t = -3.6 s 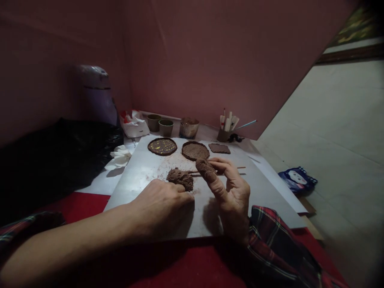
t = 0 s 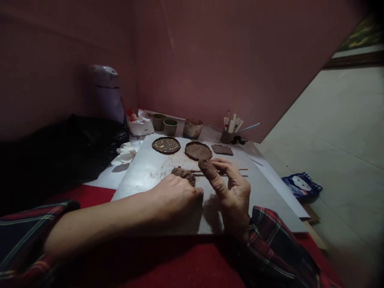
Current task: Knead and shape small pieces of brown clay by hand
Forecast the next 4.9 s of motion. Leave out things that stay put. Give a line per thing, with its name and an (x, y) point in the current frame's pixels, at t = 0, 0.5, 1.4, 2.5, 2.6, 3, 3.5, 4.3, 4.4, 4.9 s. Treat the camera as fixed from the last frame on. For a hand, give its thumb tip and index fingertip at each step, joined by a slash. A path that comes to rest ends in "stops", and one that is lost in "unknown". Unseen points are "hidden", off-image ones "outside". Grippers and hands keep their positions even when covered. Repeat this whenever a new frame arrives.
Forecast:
small flattened piece of brown clay: (208, 169) (192, 180) (202, 174) (201, 191) (199, 192) (206, 178) (206, 187) (190, 179) (187, 177) (185, 182)
left hand: (192, 197)/(193, 202) (175, 160)/(170, 161) (177, 161)/(173, 170) (179, 166)/(175, 175) (179, 167)/(175, 177) (184, 175)/(180, 180) (179, 172)/(179, 179) (191, 189)/(197, 177) stops
right hand: (207, 171)/(207, 166) (189, 188)/(193, 173) (200, 178)/(201, 175) (193, 198)/(198, 186) (192, 200)/(199, 191) (200, 174)/(204, 176) (194, 185)/(196, 187) (199, 176)/(192, 171) (199, 175)/(195, 167) (191, 185)/(190, 181)

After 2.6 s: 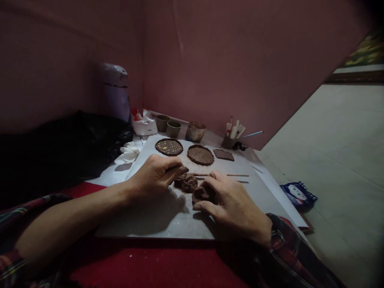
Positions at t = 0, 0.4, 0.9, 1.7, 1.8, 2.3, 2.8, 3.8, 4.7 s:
small flattened piece of brown clay: (203, 195) (212, 182) (211, 191) (196, 182) (194, 180) (192, 185) (193, 180) (192, 186) (193, 181)
left hand: (185, 169)/(181, 179) (190, 178)/(185, 182) (185, 174)/(185, 182) (197, 192)/(203, 181) (196, 190)/(203, 181) (196, 190)/(203, 182) (193, 199)/(202, 161) (197, 188)/(202, 186) (199, 180)/(206, 180)
right hand: (196, 204)/(203, 194) (206, 178)/(209, 180) (200, 189)/(201, 191) (206, 179)/(198, 175) (207, 179)/(201, 170) (198, 188)/(196, 184) (204, 177)/(200, 172) (196, 192)/(195, 186) (196, 186)/(197, 184)

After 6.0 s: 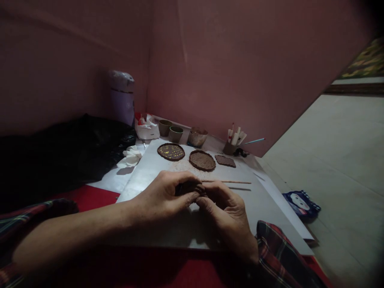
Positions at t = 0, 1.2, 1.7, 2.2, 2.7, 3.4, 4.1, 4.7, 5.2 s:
small flattened piece of brown clay: (193, 190) (196, 190) (199, 192) (196, 187) (201, 187) (198, 190) (197, 187) (204, 190) (197, 192)
left hand: (200, 195)/(204, 191) (197, 201)/(207, 177) (200, 193)/(205, 191) (197, 192)/(204, 174) (202, 192)/(204, 193) (201, 191)/(202, 194) (198, 189)/(203, 177) (202, 189)/(211, 185) (205, 206)/(208, 184)
right hand: (197, 198)/(196, 193) (207, 189)/(203, 186) (201, 195)/(200, 188) (203, 192)/(200, 185) (208, 190)/(202, 185) (201, 195)/(196, 187) (206, 190)/(199, 184) (212, 183)/(205, 184) (207, 189)/(202, 186)

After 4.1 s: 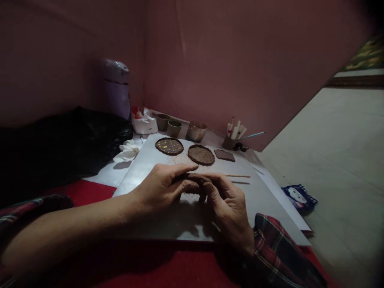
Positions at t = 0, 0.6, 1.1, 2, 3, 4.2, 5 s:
small flattened piece of brown clay: (194, 180) (201, 183) (194, 185) (194, 187) (194, 189) (195, 183) (192, 184)
left hand: (195, 182)/(201, 170) (200, 182)/(209, 178) (202, 199)/(206, 177) (202, 202)/(207, 174) (203, 193)/(215, 179) (204, 191)/(212, 187) (201, 188)/(203, 191)
right hand: (204, 183)/(197, 177) (210, 175)/(203, 177) (205, 182)/(200, 179) (192, 202)/(193, 179) (197, 199)/(192, 185) (199, 193)/(197, 175) (199, 198)/(197, 179)

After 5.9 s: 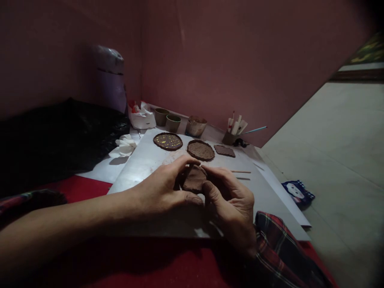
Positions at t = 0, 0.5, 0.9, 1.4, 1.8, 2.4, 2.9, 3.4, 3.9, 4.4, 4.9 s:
left hand: (204, 199)/(208, 169) (201, 181)/(203, 171) (200, 181)/(199, 179) (202, 177)/(206, 174) (201, 175)/(207, 170) (198, 179)/(197, 180) (202, 179)/(210, 176) (202, 176)/(205, 180) (200, 181)/(207, 170) (202, 184)/(203, 183) (201, 184)/(207, 178)
right hand: (204, 182)/(201, 167) (201, 187)/(200, 172) (198, 188)/(194, 180) (212, 176)/(207, 167) (211, 179)/(207, 167) (202, 182)/(193, 181) (203, 186)/(195, 185) (196, 187)/(192, 183) (204, 185)/(197, 185) (204, 183)/(202, 186) (197, 192)/(195, 187)

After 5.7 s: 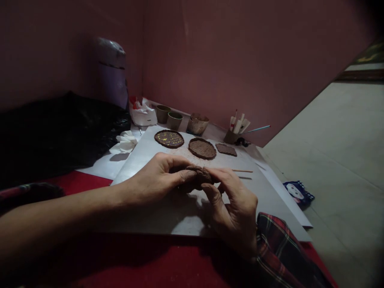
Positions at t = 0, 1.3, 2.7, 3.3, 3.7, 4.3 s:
left hand: (203, 173)/(209, 176) (205, 178)/(205, 169) (200, 170)/(207, 173) (201, 166)/(208, 176) (201, 173)/(207, 174) (202, 171)/(209, 170)
right hand: (205, 184)/(201, 169) (196, 185)/(193, 176) (198, 182)/(192, 184) (197, 187)/(193, 182) (198, 186)/(193, 182) (202, 184)/(194, 182)

